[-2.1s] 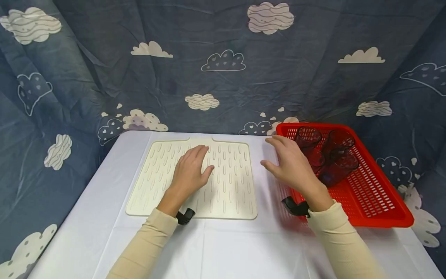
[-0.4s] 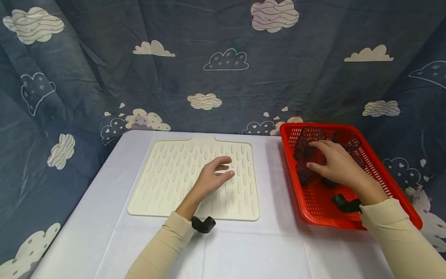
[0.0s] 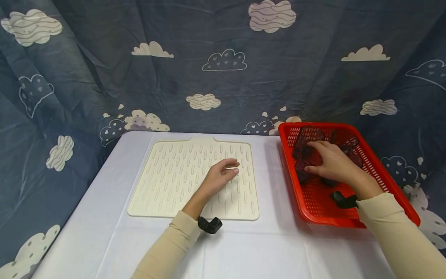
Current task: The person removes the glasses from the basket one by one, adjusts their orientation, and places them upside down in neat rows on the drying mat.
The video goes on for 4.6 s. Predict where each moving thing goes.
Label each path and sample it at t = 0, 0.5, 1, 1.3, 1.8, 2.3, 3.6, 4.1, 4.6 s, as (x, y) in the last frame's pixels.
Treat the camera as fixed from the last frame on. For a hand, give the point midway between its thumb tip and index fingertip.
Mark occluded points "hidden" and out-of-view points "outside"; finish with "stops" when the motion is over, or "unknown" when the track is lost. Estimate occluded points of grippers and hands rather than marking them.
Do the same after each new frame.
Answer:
smoky blue drinking glass: (307, 166) (307, 166) (308, 166) (307, 167) (306, 166) (318, 152) (307, 139) (272, 151) (246, 162)
left hand: (244, 165) (247, 170) (247, 171) (247, 172) (248, 172) (246, 172) (231, 160) (227, 160) (219, 162)
right hand: (310, 156) (309, 158) (308, 157) (308, 158) (311, 157) (329, 140) (321, 126) (294, 134) (271, 146)

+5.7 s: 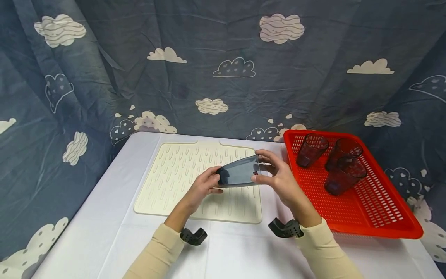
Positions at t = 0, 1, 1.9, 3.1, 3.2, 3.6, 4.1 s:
smoky blue drinking glass: (241, 171) (238, 174) (239, 169) (236, 163) (235, 163) (235, 160) (236, 159)
left hand: (229, 171) (234, 176) (232, 166) (232, 156) (232, 156) (234, 152) (236, 151)

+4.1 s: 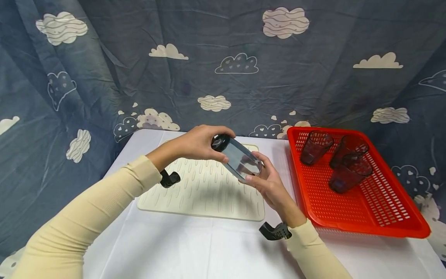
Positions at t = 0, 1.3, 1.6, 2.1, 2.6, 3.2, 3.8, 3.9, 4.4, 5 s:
smoky blue drinking glass: (238, 157) (202, 147) (190, 145) (173, 140) (172, 136) (176, 140) (180, 141) (181, 141) (181, 140) (178, 139)
left hand: (238, 149) (203, 142) (191, 138) (178, 134) (172, 129) (177, 131) stops
right hand: (254, 164) (273, 177) (282, 182) (301, 180) (324, 174) (343, 164) (348, 162) stops

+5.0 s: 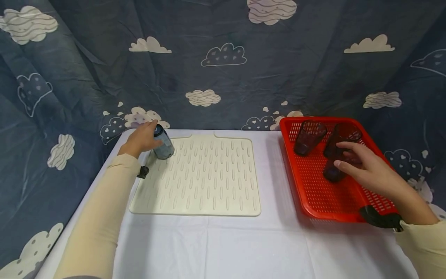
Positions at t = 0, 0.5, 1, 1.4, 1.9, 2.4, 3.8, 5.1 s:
smoky blue drinking glass: (341, 165) (341, 165) (341, 165) (343, 164) (343, 164) (342, 164) (346, 160) (322, 140)
left hand: (168, 131) (185, 130) (218, 143) (229, 156) (226, 158) (227, 164) (224, 168) (221, 166)
right hand: (340, 154) (345, 150) (348, 149) (355, 148) (354, 150) (350, 151) (359, 148) (337, 125)

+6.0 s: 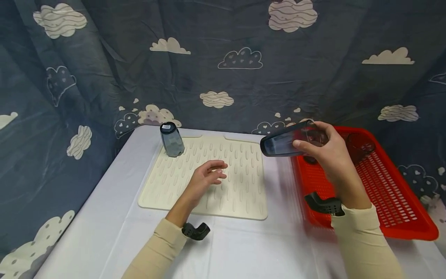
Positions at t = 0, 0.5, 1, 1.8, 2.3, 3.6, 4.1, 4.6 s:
smoky blue drinking glass: (293, 140) (273, 144) (250, 153) (237, 162) (239, 162) (237, 166) (238, 167) (240, 161)
left hand: (230, 166) (229, 167) (225, 164) (228, 165) (231, 166) (230, 160) (231, 156) (238, 151)
right hand: (310, 131) (292, 135) (269, 145) (256, 154) (258, 157) (257, 166) stops

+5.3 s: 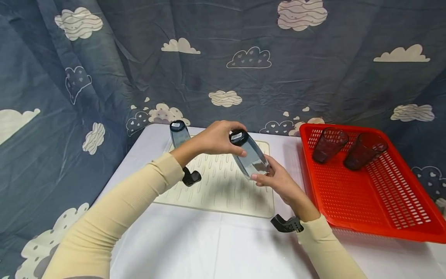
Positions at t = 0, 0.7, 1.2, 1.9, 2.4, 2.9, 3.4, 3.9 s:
smoky blue drinking glass: (249, 154) (237, 147) (222, 141) (210, 135) (210, 141) (210, 142) (213, 141) (214, 141)
left hand: (253, 143) (243, 137) (229, 131) (216, 126) (217, 130) (218, 133) (221, 133) (223, 134)
right hand: (260, 164) (262, 169) (267, 175) (275, 174) (292, 172) (314, 165) (328, 163) (334, 161)

